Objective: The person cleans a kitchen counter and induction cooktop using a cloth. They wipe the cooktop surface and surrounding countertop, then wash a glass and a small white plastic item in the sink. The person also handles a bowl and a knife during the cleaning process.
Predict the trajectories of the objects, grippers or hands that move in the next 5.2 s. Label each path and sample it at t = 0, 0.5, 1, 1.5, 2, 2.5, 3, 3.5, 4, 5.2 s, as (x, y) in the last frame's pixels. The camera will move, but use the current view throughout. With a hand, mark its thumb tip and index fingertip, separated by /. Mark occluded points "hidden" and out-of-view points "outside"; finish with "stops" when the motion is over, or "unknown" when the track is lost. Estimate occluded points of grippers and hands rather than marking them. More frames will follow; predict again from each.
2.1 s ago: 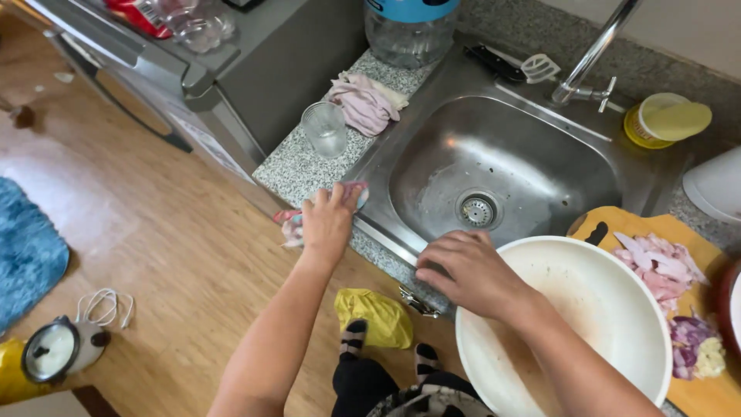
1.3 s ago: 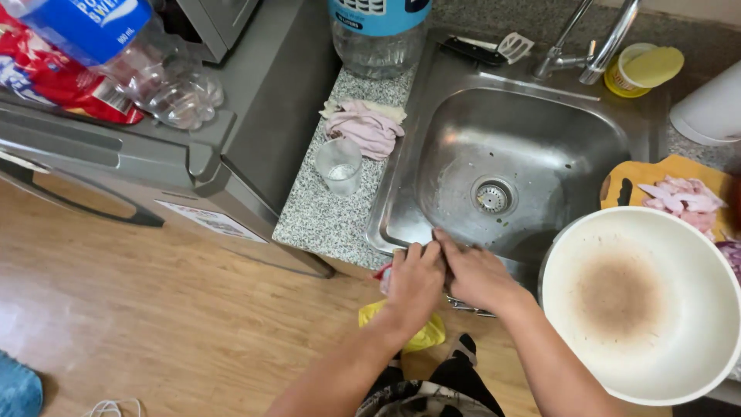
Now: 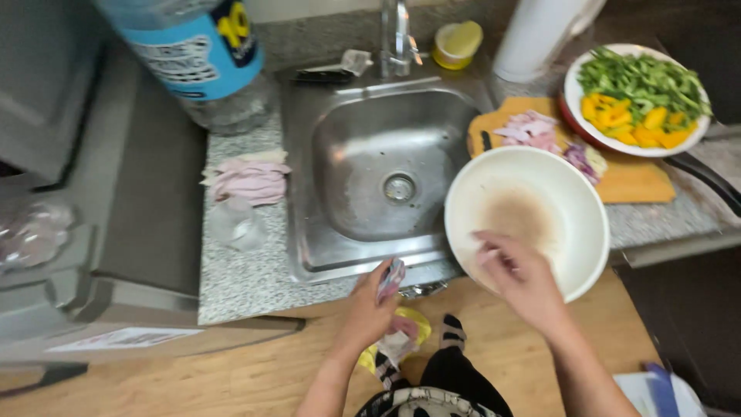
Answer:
pink and red patterned cloth: (396, 319) (452, 309) (653, 253) outside outside outside outside (716, 118) (473, 204) (244, 269)
large white bowl-shaped pan with brown stain: (527, 224) (496, 224) (648, 157) outside outside (670, 68) (655, 71) (666, 55) (666, 55) hidden
left hand: (388, 302)/(388, 261) (471, 253)/(444, 231) (694, 195)/(632, 167) outside outside outside outside (712, 107)/(708, 107) (496, 204)/(483, 198) (259, 282)/(240, 262)
right hand: (485, 262)/(476, 239) (557, 276)/(547, 269) outside outside outside outside outside outside (573, 198)/(562, 198) (293, 250)/(274, 178)

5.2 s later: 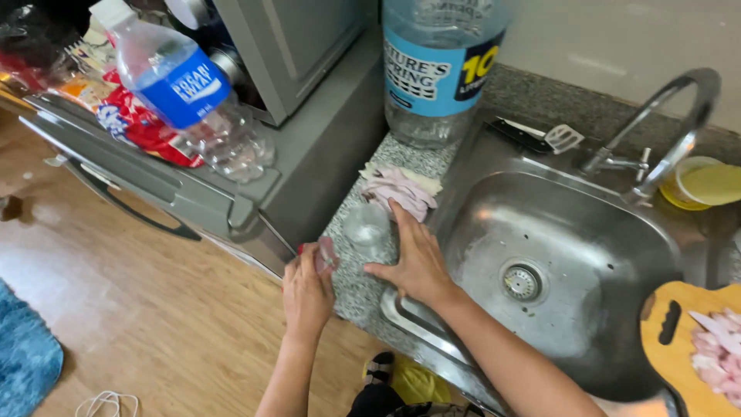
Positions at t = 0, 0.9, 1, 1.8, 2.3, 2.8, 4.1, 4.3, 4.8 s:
pink and red patterned cloth: (323, 254) (419, 192) (422, 191) (430, 208) (381, 213) (440, 285) (447, 195) (477, 178) (420, 204)
clear drinking glass: (368, 229) (453, 246) (457, 249) (471, 272) (502, 287) (512, 296) (522, 307) (530, 307) (472, 264)
left hand: (327, 271)/(324, 247) (422, 203)/(430, 193) (425, 201)/(434, 191) (428, 225)/(446, 210) (396, 234)/(393, 206) (429, 295)/(460, 279) (460, 221)/(467, 196) (488, 205)/(495, 189) (407, 202)/(424, 184)
right hand: (367, 270)/(392, 200) (422, 262)/(470, 216) (427, 263)/(475, 217) (439, 284)/(494, 247) (466, 293)/(528, 265) (481, 307)/(537, 277) (494, 322)/(550, 288) (500, 320)/(555, 286) (445, 282)/(490, 238)

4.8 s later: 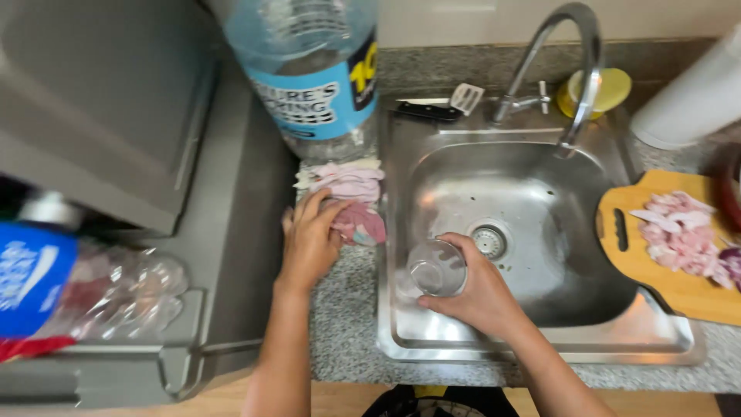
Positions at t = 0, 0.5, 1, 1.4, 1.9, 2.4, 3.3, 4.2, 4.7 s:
pink and red patterned cloth: (353, 222) (330, 217) stops
clear drinking glass: (434, 270) (334, 271) (344, 256) (351, 245) stops
black-handled kitchen knife: (426, 110) (426, 110) (426, 110) (426, 110) (444, 96) (462, 120) (455, 246) (548, 298) (725, 385)
small white slotted plastic filter: (467, 98) (467, 98) (467, 98) (467, 98) (497, 70) (504, 95) (539, 241) (643, 362) outside
left hand: (341, 237)/(348, 211) (288, 232)/(281, 210) (339, 216)/(331, 187) (456, 136)/(454, 127) (464, 99)/(452, 103) (473, 124)/(470, 128) (442, 283)/(433, 241) (479, 338)/(484, 308) (618, 401)/(621, 378)
right hand: (420, 308)/(438, 239) (325, 313)/(331, 246) (344, 298)/(339, 234) (483, 122)/(481, 100) (486, 112)/(486, 105) (514, 120)/(506, 124) (564, 248)/(549, 246) (646, 331)/(619, 321) outside

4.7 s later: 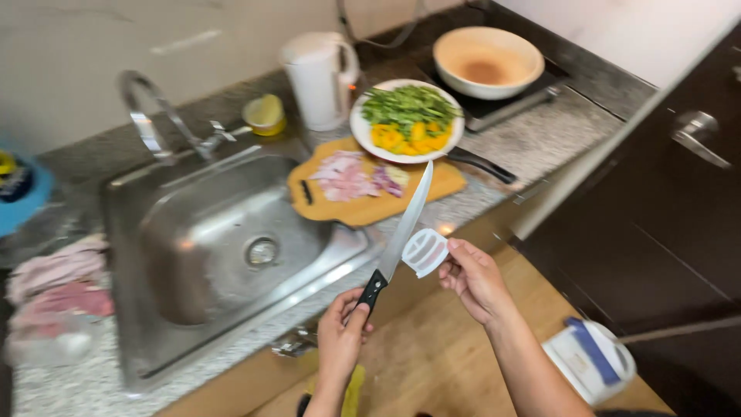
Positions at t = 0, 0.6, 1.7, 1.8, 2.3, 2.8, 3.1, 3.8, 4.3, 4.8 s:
black-handled kitchen knife: (391, 257) (430, 299) (468, 260) (469, 257) (460, 254) (474, 242) (466, 236) (462, 247) hidden hidden
small white slotted plastic filter: (425, 251) (496, 326) (512, 238) (514, 240) (566, 267) (579, 274) (580, 277) (577, 267) (528, 235) (503, 226)
wood-front drawer with metal bar handle: (532, 190) (532, 190) (529, 177) (531, 180) (574, 202) (601, 209) (599, 210) (601, 198) (564, 169) (525, 175)
left hand: (363, 311)/(365, 295) (415, 312)/(415, 293) (516, 251)/(514, 237) (522, 250)/(521, 237) (520, 244)/(513, 238) (546, 226)/(541, 229) (531, 220)/(524, 224) (511, 230)/(509, 234) (496, 228)/(493, 225) (470, 254)/(468, 252)
right hand: (455, 244)/(444, 250) (505, 298)/(499, 299) (512, 208)/(509, 192) (513, 211)/(512, 197) (552, 235)/(549, 229) (571, 241)/(577, 249) (574, 244)/(575, 251) (566, 232)/(578, 239) (522, 205)/(526, 211) (500, 196)/(500, 196)

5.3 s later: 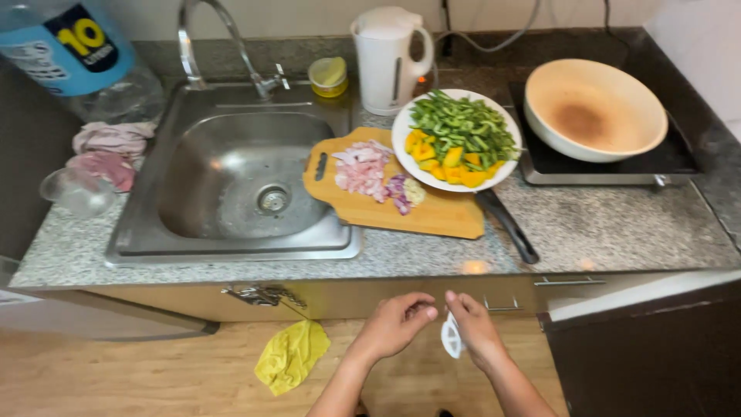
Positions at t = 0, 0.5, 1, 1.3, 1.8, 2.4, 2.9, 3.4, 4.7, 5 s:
small white slotted plastic filter: (452, 336) (300, 219) (293, 162) (292, 147) (292, 156) (292, 156) (294, 163) (296, 156) (294, 154) (290, 146)
chrome cross-shaped tap handle: (281, 78) (281, 78) (281, 78) (281, 78) (298, 52) (299, 57) (311, 71) (325, 75) stops
left hand: (429, 315)/(429, 304) (296, 227)/(301, 228) (284, 161)/(288, 168) (281, 143)/(285, 147) (278, 153)/(284, 153) (284, 154)/(289, 155) (280, 161)/(287, 161) (292, 155)/(295, 154) (284, 151)/(295, 158) (293, 144)/(292, 149)
right hand: (454, 295)/(449, 311) (334, 186)/(331, 199) (350, 113)/(354, 124) (348, 93)/(357, 101) (334, 79)/(343, 86) (327, 84)/(327, 85) (329, 87)/(328, 89) (325, 112)/(332, 109) (298, 142)/(292, 155) (284, 153)/(288, 150)

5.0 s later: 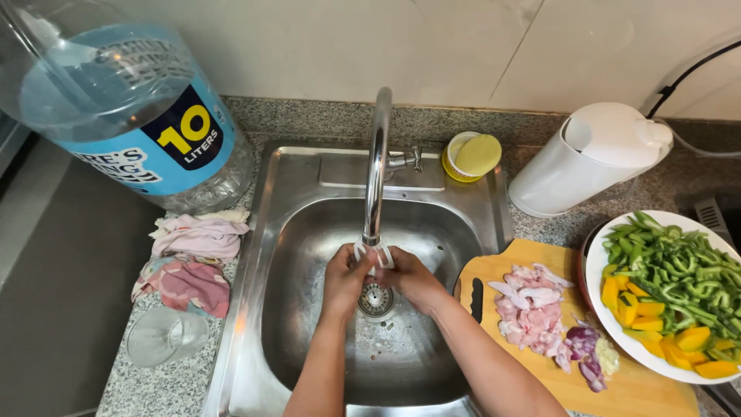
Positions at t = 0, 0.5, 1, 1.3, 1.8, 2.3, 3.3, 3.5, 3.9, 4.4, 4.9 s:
small white slotted plastic filter: (373, 257) (378, 266) (382, 267) (376, 264) (375, 256) (381, 261) (372, 280) (374, 284) (378, 317) (382, 353) (379, 377)
left hand: (375, 251)/(371, 255) (362, 248)/(374, 260) (367, 255)/(376, 247) (357, 250)/(369, 251) (373, 260)/(374, 257) (375, 253)/(370, 241) (359, 275)/(364, 270) (359, 283)/(359, 277) (362, 330)/(358, 327) (359, 353)/(364, 355) (370, 368)/(374, 362)
right hand: (369, 274)/(372, 266) (367, 246)/(373, 265) (370, 249)/(370, 265) (375, 258)/(368, 249) (384, 249)/(387, 249) (387, 249)/(388, 261) (411, 163)/(423, 152) (409, 178)/(428, 149) (403, 303)/(396, 287) (404, 351)/(398, 331) (394, 403)/(392, 364)

